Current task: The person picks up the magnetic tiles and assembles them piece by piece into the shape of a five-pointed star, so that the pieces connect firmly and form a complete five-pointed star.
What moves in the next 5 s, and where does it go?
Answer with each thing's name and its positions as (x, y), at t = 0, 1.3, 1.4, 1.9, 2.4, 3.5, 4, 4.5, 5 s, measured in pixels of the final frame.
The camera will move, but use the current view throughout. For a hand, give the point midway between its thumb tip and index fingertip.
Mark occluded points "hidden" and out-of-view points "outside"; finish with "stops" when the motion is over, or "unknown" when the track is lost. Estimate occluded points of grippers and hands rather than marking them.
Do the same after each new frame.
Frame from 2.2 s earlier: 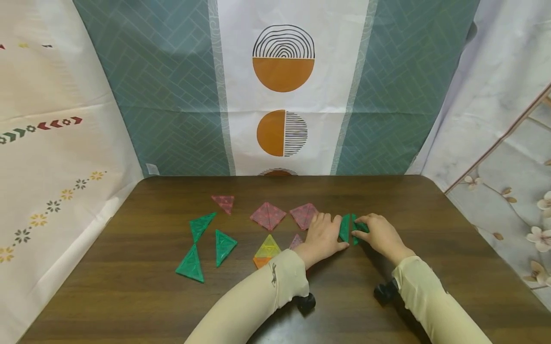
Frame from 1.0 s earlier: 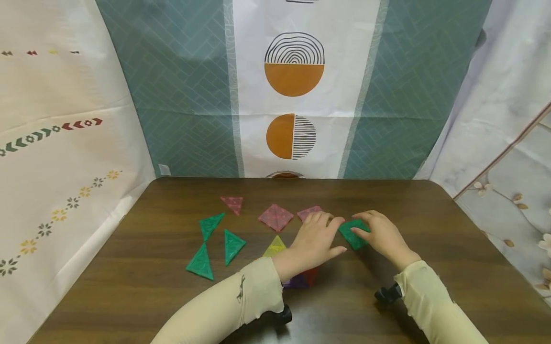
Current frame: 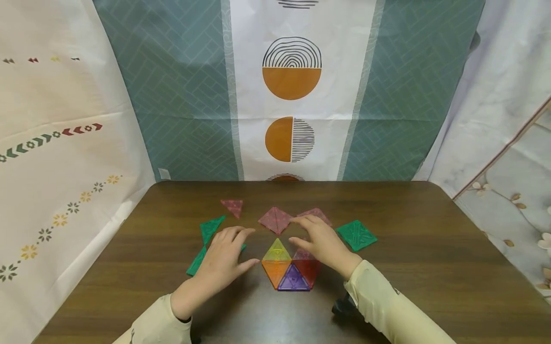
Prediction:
green triangular magnetic tile: (196, 265) (202, 267) (201, 267) (204, 267) (209, 267) (218, 265) stops
green triangular magnetic tile: (243, 247) (230, 247) (230, 248) (230, 250) (230, 259) (230, 262) stops
left hand: (254, 247) (211, 263) (211, 264) (212, 267) (215, 268) (222, 270) (218, 257) (212, 233) (214, 229)
right hand: (288, 231) (229, 248) (228, 250) (229, 256) (229, 263) (229, 265) (230, 262) (233, 229) (234, 211)

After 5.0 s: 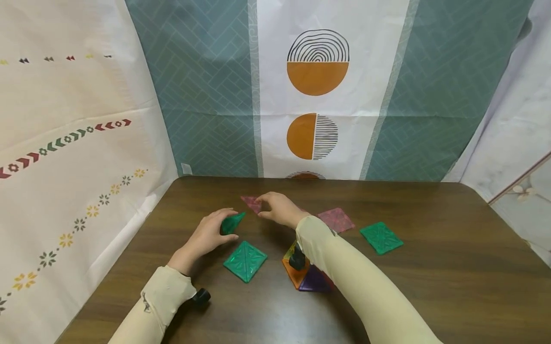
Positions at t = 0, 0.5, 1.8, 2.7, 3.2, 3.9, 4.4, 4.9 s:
green triangular magnetic tile: (231, 224) (230, 223) (235, 225) (239, 224) (242, 225) (243, 225) (241, 223) hidden
pink triangular magnetic tile: (254, 204) (254, 204) (259, 209) (258, 221) (256, 223) stops
left hand: (235, 225) (233, 226) (235, 231) (240, 231) (241, 232) (242, 232) (246, 222) (266, 229)
right hand: (255, 208) (254, 207) (260, 220) (262, 230) (259, 231) (255, 235) (260, 227) (278, 228)

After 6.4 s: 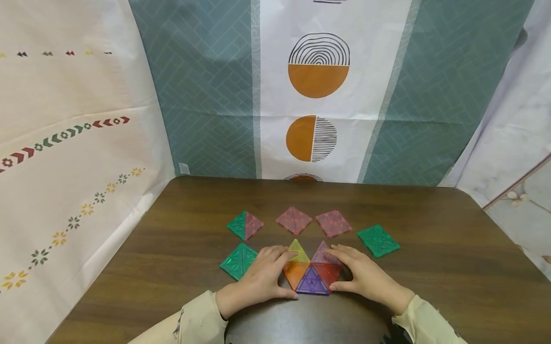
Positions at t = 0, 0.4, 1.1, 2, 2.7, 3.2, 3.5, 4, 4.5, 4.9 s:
right hand: (324, 270) (321, 269) (328, 257) (326, 265) (327, 270) (328, 267) (327, 267) (327, 265) (330, 256) (331, 257)

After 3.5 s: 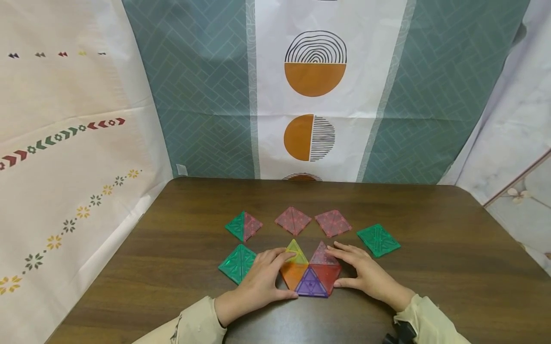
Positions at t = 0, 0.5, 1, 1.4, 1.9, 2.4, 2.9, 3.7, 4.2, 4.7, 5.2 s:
right hand: (327, 268) (326, 266) (329, 257) (330, 257) (333, 252) (334, 249) (326, 256) (322, 261) (322, 259) (322, 253) (322, 253)

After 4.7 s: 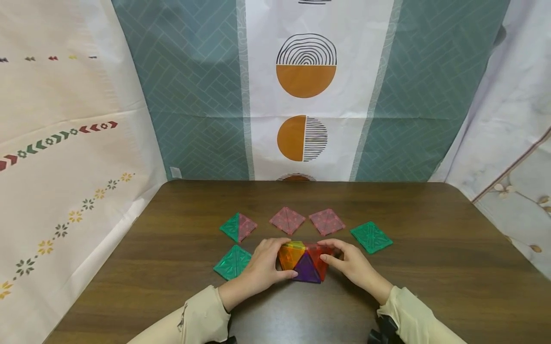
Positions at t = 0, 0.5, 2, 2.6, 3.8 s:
left hand: (292, 257) (292, 255) (293, 255) (282, 227) (286, 222)
right hand: (317, 252) (316, 252) (317, 252) (315, 231) (293, 221)

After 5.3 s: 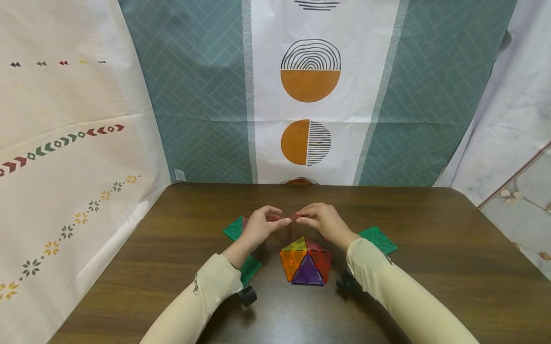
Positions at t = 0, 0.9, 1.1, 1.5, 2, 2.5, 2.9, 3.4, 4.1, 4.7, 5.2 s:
pink two-triangle tile square: (293, 218) (293, 225) (293, 227) (291, 229) (290, 233) (290, 235) (291, 237) (293, 238) stops
left hand: (283, 216) (285, 224) (285, 227) (287, 230) (288, 233) (290, 235) (291, 236) (293, 241) (294, 240) (295, 240) (285, 234)
right hand: (294, 219) (296, 224) (295, 228) (294, 232) (295, 237) (295, 238) (295, 235) (297, 237) (297, 236) (298, 235) (303, 231)

